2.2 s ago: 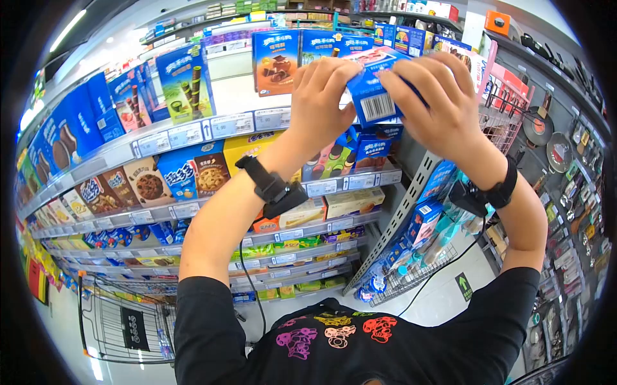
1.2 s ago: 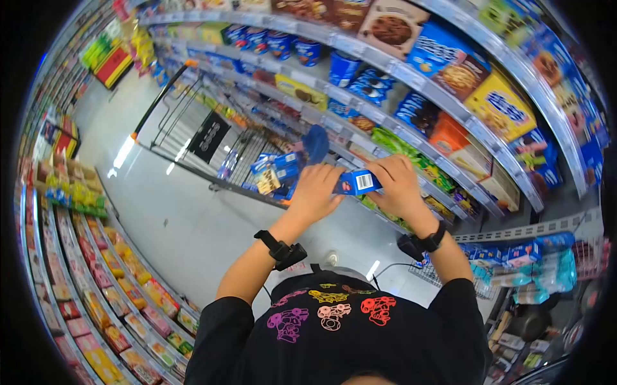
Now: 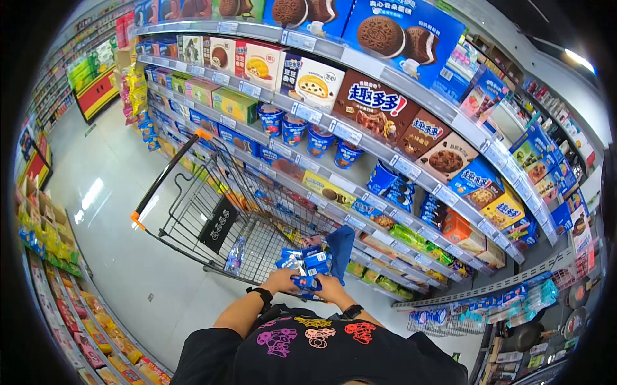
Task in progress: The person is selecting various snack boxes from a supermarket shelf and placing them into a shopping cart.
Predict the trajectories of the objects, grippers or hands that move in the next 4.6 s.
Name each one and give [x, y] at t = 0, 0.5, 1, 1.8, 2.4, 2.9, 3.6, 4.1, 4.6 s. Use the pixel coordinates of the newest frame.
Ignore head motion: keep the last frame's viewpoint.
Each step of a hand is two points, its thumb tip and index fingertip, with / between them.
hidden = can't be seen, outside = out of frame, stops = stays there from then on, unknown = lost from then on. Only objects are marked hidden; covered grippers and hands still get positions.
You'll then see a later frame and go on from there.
blue and pink Oreo strawberry box: [306, 282] [308, 286] [309, 288] [307, 274] [363, 217] [389, 221] [355, 231] [303, 265] [297, 249]
left hand: [296, 291]/[297, 276] [303, 296]/[299, 280] [304, 297]/[300, 282] [304, 286]/[299, 271] [345, 218]/[347, 205] [374, 217]/[371, 204] [346, 227]/[330, 217] [311, 274]/[296, 266] [297, 257]/[298, 257]
right hand: [314, 293]/[316, 279] [451, 308]/[446, 297] unknown

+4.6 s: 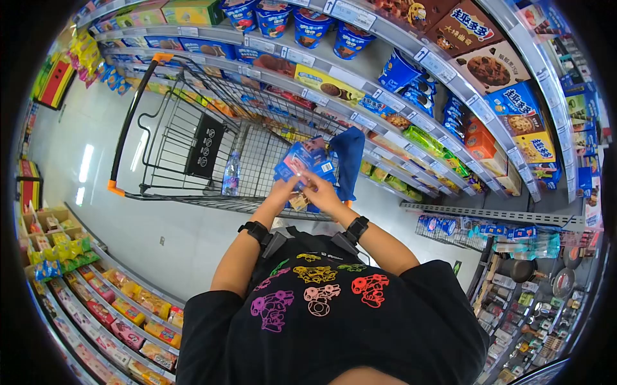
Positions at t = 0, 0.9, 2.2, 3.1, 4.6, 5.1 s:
blue and pink Oreo strawberry box: [297, 166] [264, 112] [252, 153] [236, 135] [334, 132] [382, 133]
dark blue cloth: [348, 157] [346, 161] [361, 135] [339, 146] [362, 160] [378, 155]
left hand: [298, 176]/[299, 174] [266, 163]/[236, 118] [222, 214]/[226, 153] [210, 175]/[217, 151] [331, 151]/[334, 150] [367, 143]/[377, 149]
right hand: [305, 190]/[300, 171] [359, 160]/[367, 164] [346, 137]/[345, 103] [351, 130]/[335, 101] [382, 145]/[371, 143] [396, 143]/[384, 139]

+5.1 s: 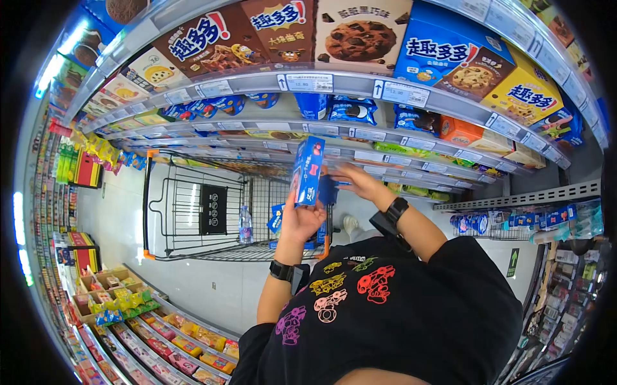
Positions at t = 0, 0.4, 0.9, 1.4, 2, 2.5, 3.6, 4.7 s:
blue and pink Oreo strawberry box: [308, 171] [329, 169] [316, 153] [317, 162] [323, 171] [299, 164] [318, 177] [327, 197]
left hand: [291, 189]/[311, 189] [323, 183]/[353, 185] [325, 180]/[318, 155] [314, 156]/[312, 136] [316, 152]/[342, 150] [296, 159]/[321, 145] [346, 187]/[321, 139] [338, 223]/[333, 158]
right hand: [340, 171]/[336, 168] [353, 160]/[331, 143] [343, 139]/[335, 124] [357, 135]/[347, 121] [360, 158]/[350, 131] [351, 190]/[338, 152] [364, 172]/[361, 141] [349, 204]/[334, 150]

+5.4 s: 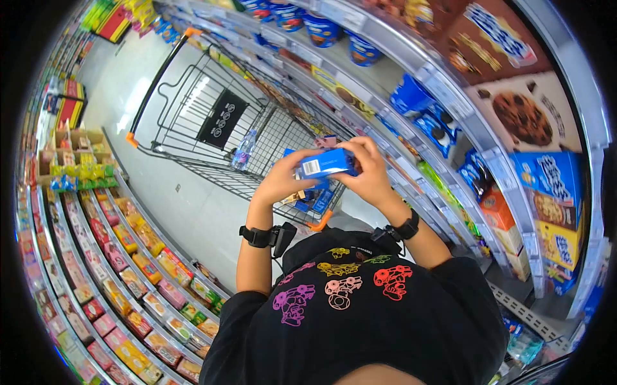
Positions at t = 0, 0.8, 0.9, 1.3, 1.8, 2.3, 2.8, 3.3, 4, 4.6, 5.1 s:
blue and pink Oreo strawberry box: [326, 164] [269, 165] [268, 169] [252, 156] stops
dark blue cloth: [354, 175] [354, 175] [354, 175] [354, 175] [354, 175] [354, 175] [354, 175] [354, 175] [354, 167] [391, 215] [423, 261]
blue and pink Oreo strawberry box: hidden hidden hidden hidden [316, 183] [316, 179] [316, 169] [311, 169] [312, 151] [364, 235] [377, 302]
left hand: [315, 185]/[321, 154] [256, 161]/[259, 161] [255, 166]/[260, 167] [257, 189]/[252, 179] [276, 208]/[268, 201] [295, 205]/[286, 186] [304, 188]/[305, 167] [303, 163]/[304, 171] [300, 149]/[301, 138] [351, 233]/[350, 199] [358, 293]/[373, 282]
right hand: [335, 175]/[340, 148] [259, 159]/[258, 149] [260, 162]/[262, 159] [264, 141]/[268, 135] [306, 200]/[308, 187] [320, 209]/[322, 189] [319, 180]/[320, 166] [315, 174]/[311, 167] [345, 182]/[342, 177] [390, 256]/[407, 245] [421, 309]/[436, 315]

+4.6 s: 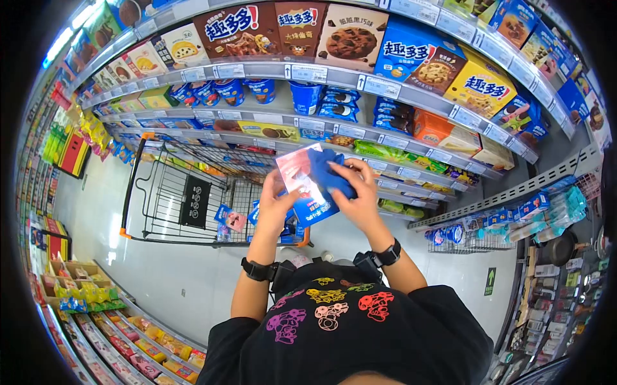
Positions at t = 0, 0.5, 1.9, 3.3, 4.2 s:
dark blue cloth: [330, 173] [361, 173] [283, 277] [242, 373] [267, 356]
blue and pink Oreo strawberry box: [307, 185] [317, 190] [258, 337] [278, 370] [267, 358]
left hand: [298, 191]/[286, 171] [313, 212]/[304, 180] [261, 374]/[230, 342] outside [212, 373]/[229, 358]
right hand: [336, 189]/[334, 166] [371, 189]/[372, 170] [279, 323]/[265, 312] [273, 379]/[265, 365] [277, 383]/[264, 349]

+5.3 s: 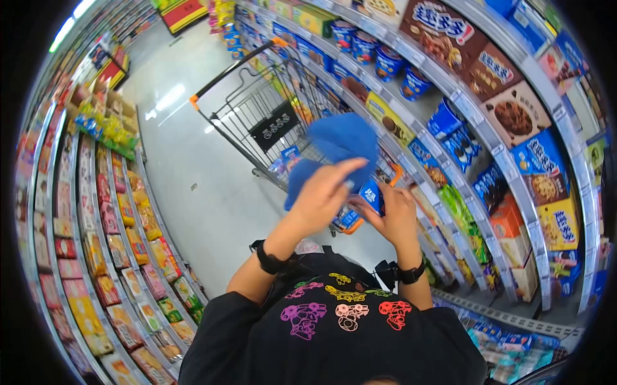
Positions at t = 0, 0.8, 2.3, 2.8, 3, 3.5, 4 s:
dark blue cloth: [335, 152] [301, 163] [288, 173] [299, 197] [302, 196] [313, 183] [332, 183]
blue and pink Oreo strawberry box: [371, 197] [341, 153] [309, 146] stops
blue and cream Oreo wafer roll box: hidden [329, 204] [329, 204] [327, 199] [326, 196] [342, 161] [352, 166]
left hand: [342, 189]/[355, 164] [314, 156]/[314, 148] [302, 160]/[303, 164] [318, 194]/[316, 197] [319, 190]/[316, 194] [326, 166]/[326, 166] [336, 138]/[349, 139]
right hand: [365, 206]/[382, 186] [348, 139]/[349, 139] [329, 156]/[336, 155] [328, 190]/[341, 180] [327, 190]/[338, 179] [348, 161]/[356, 135] [350, 196]/[367, 145]

